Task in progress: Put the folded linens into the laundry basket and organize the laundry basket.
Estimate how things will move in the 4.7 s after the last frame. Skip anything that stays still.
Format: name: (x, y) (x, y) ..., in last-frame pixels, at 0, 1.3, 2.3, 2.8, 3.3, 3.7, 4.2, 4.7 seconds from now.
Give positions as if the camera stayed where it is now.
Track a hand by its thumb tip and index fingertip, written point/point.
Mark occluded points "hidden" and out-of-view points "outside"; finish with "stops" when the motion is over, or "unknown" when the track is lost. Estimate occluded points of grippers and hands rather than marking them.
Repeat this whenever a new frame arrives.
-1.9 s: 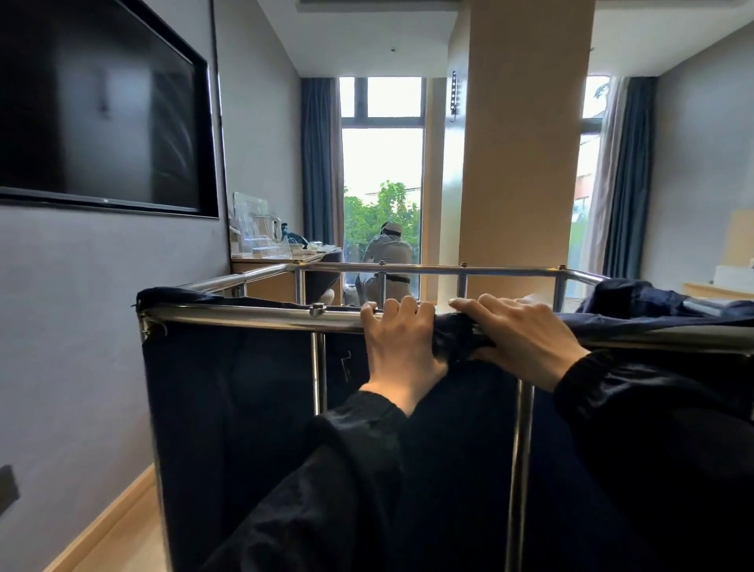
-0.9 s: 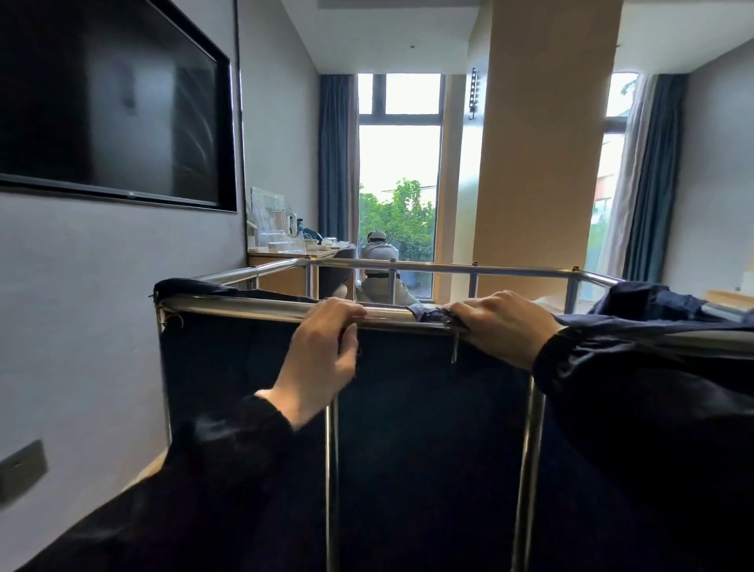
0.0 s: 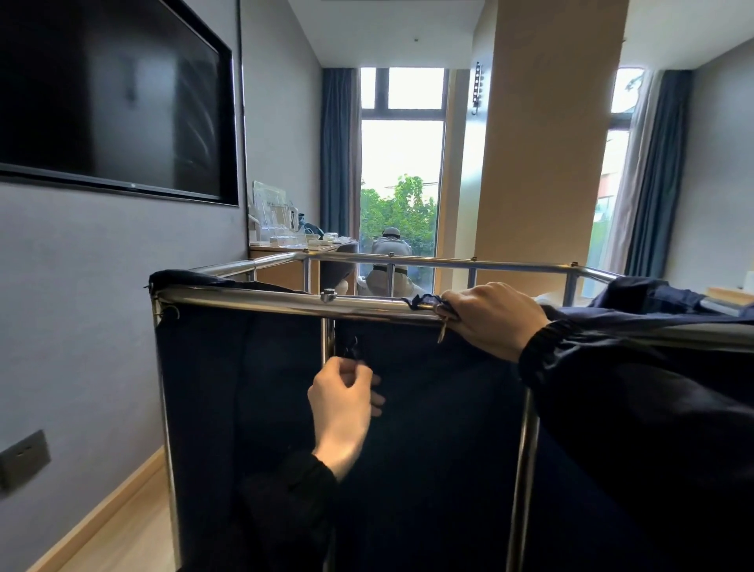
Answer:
navy fabric laundry cart liner: (448, 430) (431, 433) (380, 425) (369, 446) (359, 480) (339, 467) (341, 455) (322, 450)
left hand: (360, 366)/(365, 370) (406, 283)/(385, 312) (356, 304)/(352, 302) (270, 349)/(273, 338) (304, 407)/(297, 348) (281, 394)/(298, 378) (272, 348)/(272, 348) (287, 280)/(291, 278)
right hand: (433, 307)/(452, 309) (427, 314)/(443, 308) (371, 327)/(378, 309) (367, 330)/(366, 298) (316, 367)/(308, 353) (293, 353)/(289, 368) (310, 344)/(302, 334) (295, 357)/(297, 320)

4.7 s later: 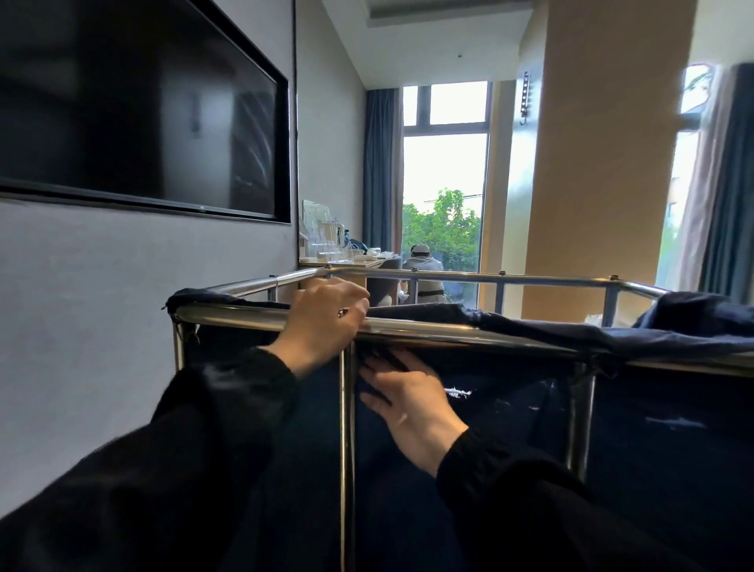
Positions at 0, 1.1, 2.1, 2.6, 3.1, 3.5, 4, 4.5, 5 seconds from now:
navy fabric laundry cart liner: (406, 484) (443, 448) (424, 432) (422, 432) (421, 433) (414, 435) (426, 446) (446, 467) (428, 455)
left hand: (365, 299)/(367, 297) (385, 295)/(374, 314) (382, 306)/(380, 283) (365, 269)/(365, 279) (361, 277)/(375, 283) (362, 283)/(362, 271) (341, 324)/(341, 311) (387, 385)/(361, 374) (317, 374)/(322, 359)
right hand: (374, 380)/(373, 341) (414, 308)/(383, 312) (411, 272)/(406, 282) (382, 290)/(353, 263) (381, 291)/(343, 292) (367, 290)/(340, 279) (371, 299)/(345, 286) (375, 317)/(347, 310) (344, 335)/(336, 326)

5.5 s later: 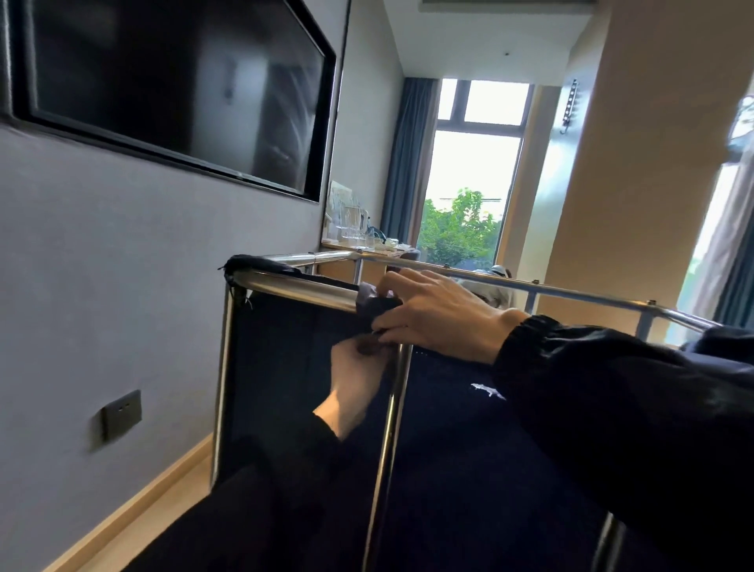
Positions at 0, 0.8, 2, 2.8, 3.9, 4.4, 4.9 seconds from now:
navy fabric laundry cart liner: (454, 448) (445, 451) (424, 438) (400, 428) (406, 431) (374, 426) (369, 433)
left hand: (387, 347)/(395, 349) (372, 354)/(377, 351) (350, 343)/(352, 334) (345, 343)/(340, 334) (342, 339)/(346, 336) (311, 323)/(314, 342) (309, 336)/(309, 343)
right hand: (377, 337)/(373, 329) (375, 326)/(370, 320) (357, 324)/(343, 309) (345, 255)/(357, 263) (354, 331)/(346, 322) (329, 328)/(329, 321) (312, 322)/(307, 327)

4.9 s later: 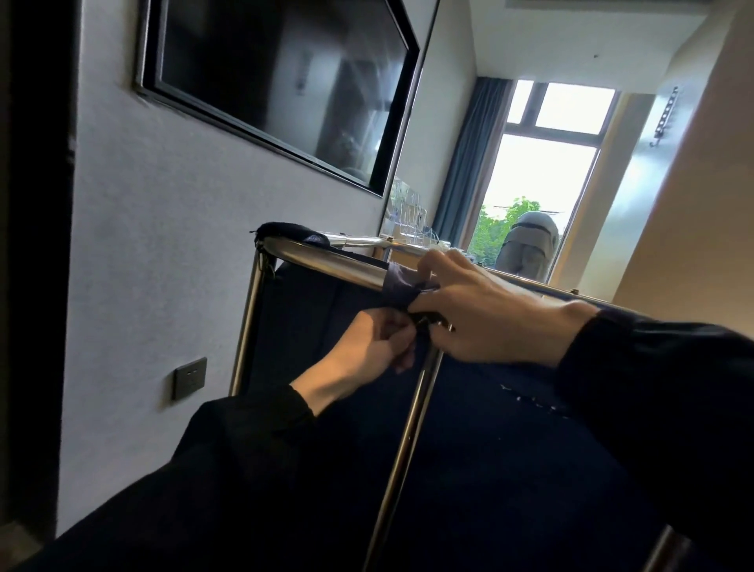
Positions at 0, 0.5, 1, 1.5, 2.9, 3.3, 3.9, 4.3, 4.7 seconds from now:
left hand: (409, 332)/(412, 339) (411, 334)/(414, 332) (414, 333)/(414, 329) (420, 331)/(422, 327) (418, 328)/(430, 324) (419, 327)/(432, 325) (410, 322)/(425, 319) (396, 332)/(407, 328) (399, 340)/(406, 336)
right hand: (427, 319)/(416, 323) (426, 318)/(411, 317) (428, 314)/(412, 314) (428, 313)/(417, 318) (430, 307)/(420, 313) (437, 312)/(415, 296) (430, 320)/(405, 292) (433, 307)/(417, 298) (434, 311)/(428, 308)

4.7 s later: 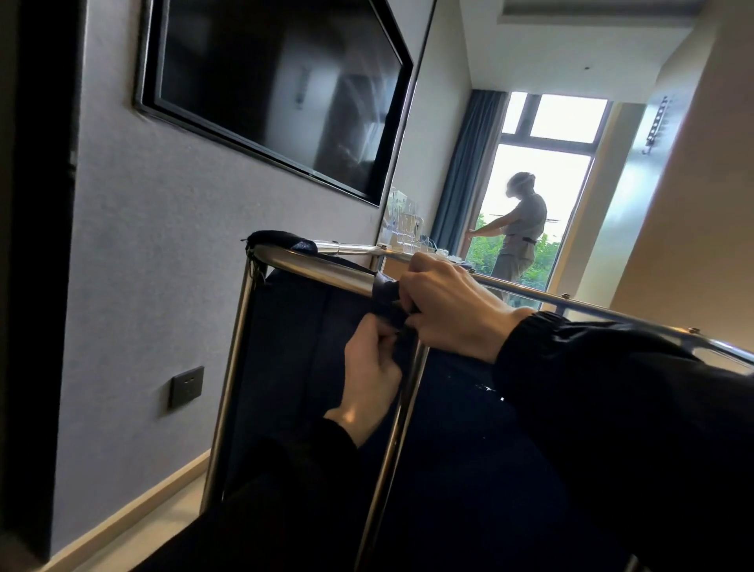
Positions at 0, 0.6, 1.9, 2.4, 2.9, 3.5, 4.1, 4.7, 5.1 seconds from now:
navy fabric laundry cart liner: (465, 448) (468, 459) (624, 300) (550, 386) (529, 445) (525, 378) (524, 358) (582, 285) (574, 348)
left hand: (387, 343)/(394, 339) (409, 333)/(411, 332) (393, 226)/(405, 230) (408, 325)/(413, 326) (362, 404)/(368, 423) (433, 287)/(436, 292) (432, 294)/(444, 297) (460, 254)/(463, 256) (428, 311)/(443, 325)
right hand: (419, 314)/(413, 311) (418, 307)/(406, 288) (514, 282)/(501, 285) (464, 379)/(460, 375) (443, 400)/(437, 396) (455, 378)/(476, 380) (427, 321)/(428, 338) (476, 219)/(473, 234) (462, 282)/(472, 273)

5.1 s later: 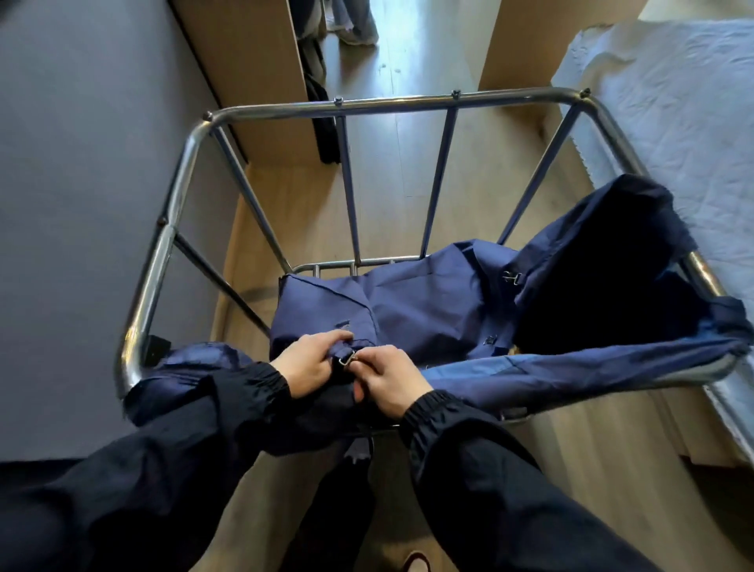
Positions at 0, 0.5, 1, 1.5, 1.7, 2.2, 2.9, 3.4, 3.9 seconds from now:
navy fabric laundry cart liner: (454, 342) (428, 361) (389, 414) (387, 409) (393, 415) (391, 417) (395, 420) (396, 410) (400, 404)
left hand: (331, 357)/(347, 339) (340, 410)/(339, 367) (313, 374)/(320, 349) (324, 387)/(329, 374) (333, 395)/(340, 394) (293, 428)/(300, 424) (322, 435)/(319, 422) (326, 435)/(332, 423) (325, 413)/(323, 413)
right hand: (350, 361)/(358, 390) (346, 388)/(345, 395) (311, 381)/(333, 406) (319, 416)/(334, 409) (328, 421)/(346, 421) (349, 407)/(350, 411) (339, 429)/(313, 412) (346, 440)/(336, 403) (342, 427)/(334, 405)

